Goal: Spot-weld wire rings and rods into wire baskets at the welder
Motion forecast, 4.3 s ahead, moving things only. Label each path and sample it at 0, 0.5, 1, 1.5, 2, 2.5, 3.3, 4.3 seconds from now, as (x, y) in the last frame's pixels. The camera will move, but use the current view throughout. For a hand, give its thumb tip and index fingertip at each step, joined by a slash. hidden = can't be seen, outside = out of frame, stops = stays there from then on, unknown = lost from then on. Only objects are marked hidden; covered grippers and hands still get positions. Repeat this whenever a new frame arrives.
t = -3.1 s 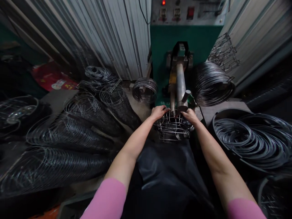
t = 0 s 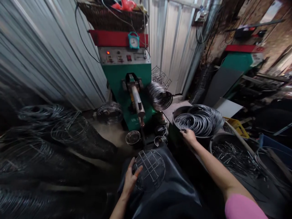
larger wire ring: hidden hidden (182, 117) (177, 114) (176, 110) (176, 106) (168, 107) (176, 142)
left hand: (139, 165)/(134, 158) (138, 170)/(134, 160) (138, 170)/(135, 161) (137, 170)/(134, 160) (138, 169)/(135, 160) (139, 169)/(136, 161) (124, 155)/(121, 150) (121, 128)/(122, 125)
right hand: (181, 132)/(181, 131) (195, 121)/(196, 121) (180, 107)/(181, 110) (167, 107)/(170, 109) unknown

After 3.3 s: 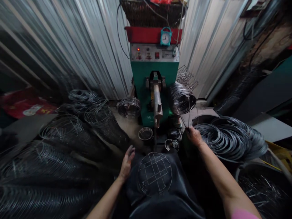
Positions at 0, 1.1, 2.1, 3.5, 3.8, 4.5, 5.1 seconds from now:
larger wire ring: (188, 114) (190, 155) (155, 168) (155, 171) stops
smaller wire ring: hidden (131, 113) (121, 180) (128, 177) (126, 177) (127, 178) (128, 179)
small dark metal tool: hidden (203, 153) (167, 150) (173, 163) (174, 166) (173, 164) (173, 167)
left hand: (133, 153)/(132, 146) (135, 125)/(137, 122) (130, 164)/(133, 160) (141, 186)/(141, 162) (148, 193)/(139, 162) unknown
right hand: (186, 130)/(186, 130) (198, 152)/(198, 149) (166, 149)/(166, 150) (168, 167)/(167, 159) (168, 168)/(167, 160) (168, 162)/(166, 158) (167, 166)/(166, 159)

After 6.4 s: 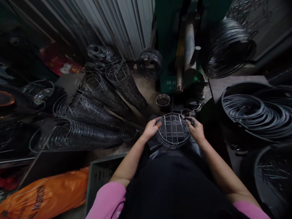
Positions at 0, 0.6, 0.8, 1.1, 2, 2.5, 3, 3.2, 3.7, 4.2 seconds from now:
round wire basket: (173, 130) (173, 131) (174, 131) (174, 131) (174, 131) (173, 131) (173, 138) (172, 130) (181, 114) (180, 115)
small dark metal tool: (192, 122) (193, 127) (193, 127) (193, 127) (197, 120) (200, 125) (208, 129) (201, 136) (193, 117) (189, 117)
left hand: (162, 122)/(163, 117) (162, 126)/(163, 120) (164, 130)/(162, 121) (169, 142)/(161, 123) (168, 137)/(159, 121) (180, 114)/(175, 118) (174, 128)/(172, 123) (171, 132)/(172, 116) (178, 122)/(180, 107) (178, 120)/(179, 105)
right hand: (187, 120)/(185, 118) (187, 124)/(185, 122) (187, 125)/(185, 122) (186, 125)/(185, 121) (196, 119)/(195, 116) (199, 121)/(199, 119) (201, 127)/(201, 125) (197, 134)/(196, 133) (187, 122)/(190, 118) (184, 117)/(179, 117)

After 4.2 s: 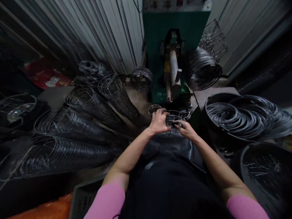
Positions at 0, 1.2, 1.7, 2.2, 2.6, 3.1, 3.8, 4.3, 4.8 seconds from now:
round wire basket: (172, 123) (169, 111) (168, 110) (167, 110) (168, 120) (164, 140) stops
small dark metal tool: (179, 125) (174, 111) (174, 107) (174, 108) (175, 122) (185, 132) (183, 136) stops
left hand: (170, 128)/(170, 115) (168, 113)/(167, 102) (169, 109)/(166, 98) (169, 109)/(167, 98) (165, 124)/(167, 109) (164, 127)/(165, 126) (153, 133)/(155, 130) (152, 137)/(154, 129) (152, 139)/(152, 131)
right hand: (175, 125)/(171, 125) (172, 111)/(169, 111) (174, 108)/(169, 107) (174, 109)/(169, 107) (175, 123)/(168, 120) (178, 131)/(178, 132) (178, 135)/(176, 132) stops

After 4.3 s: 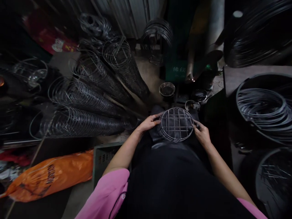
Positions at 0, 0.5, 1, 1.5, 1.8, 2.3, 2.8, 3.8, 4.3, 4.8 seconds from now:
round wire basket: (177, 125) (175, 125) (177, 125) (176, 126) (175, 126) (176, 126) (189, 113) (187, 100) (189, 93) (189, 92)
small dark metal tool: (198, 126) (196, 127) (197, 127) (199, 127) (201, 127) (198, 127) (210, 127) (206, 105) (209, 95) (210, 90)
left hand: (163, 121)/(165, 113) (162, 123)/(162, 115) (170, 138)/(160, 117) (169, 140)/(161, 119) (159, 111)/(157, 104) (179, 114)/(179, 112) (181, 121)/(185, 100) (182, 107)/(181, 94) (186, 97)/(184, 88) (186, 93)/(184, 84)
right hand: (192, 125)/(190, 120) (191, 125)/(190, 121) (191, 126)/(190, 120) (193, 126)/(192, 121) (194, 123)/(190, 123) (192, 127)/(190, 124) (200, 125)/(203, 117) (201, 102)/(199, 101) (205, 92)/(202, 91) (205, 87)/(203, 87)

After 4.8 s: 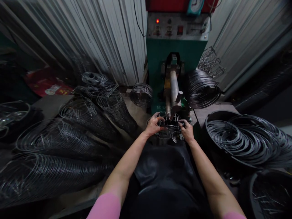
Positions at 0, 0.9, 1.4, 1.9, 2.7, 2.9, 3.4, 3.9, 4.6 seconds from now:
round wire basket: (168, 127) (167, 127) (166, 128) (167, 123) (167, 136) (167, 138) (168, 139) (169, 133) (169, 132)
small dark metal tool: (183, 125) (196, 134) (198, 146) (191, 144) (179, 140) (176, 138) (176, 142) (174, 137) (175, 136)
right hand: (179, 123)/(178, 123) (188, 129)/(190, 127) (196, 143)/(197, 143) unknown

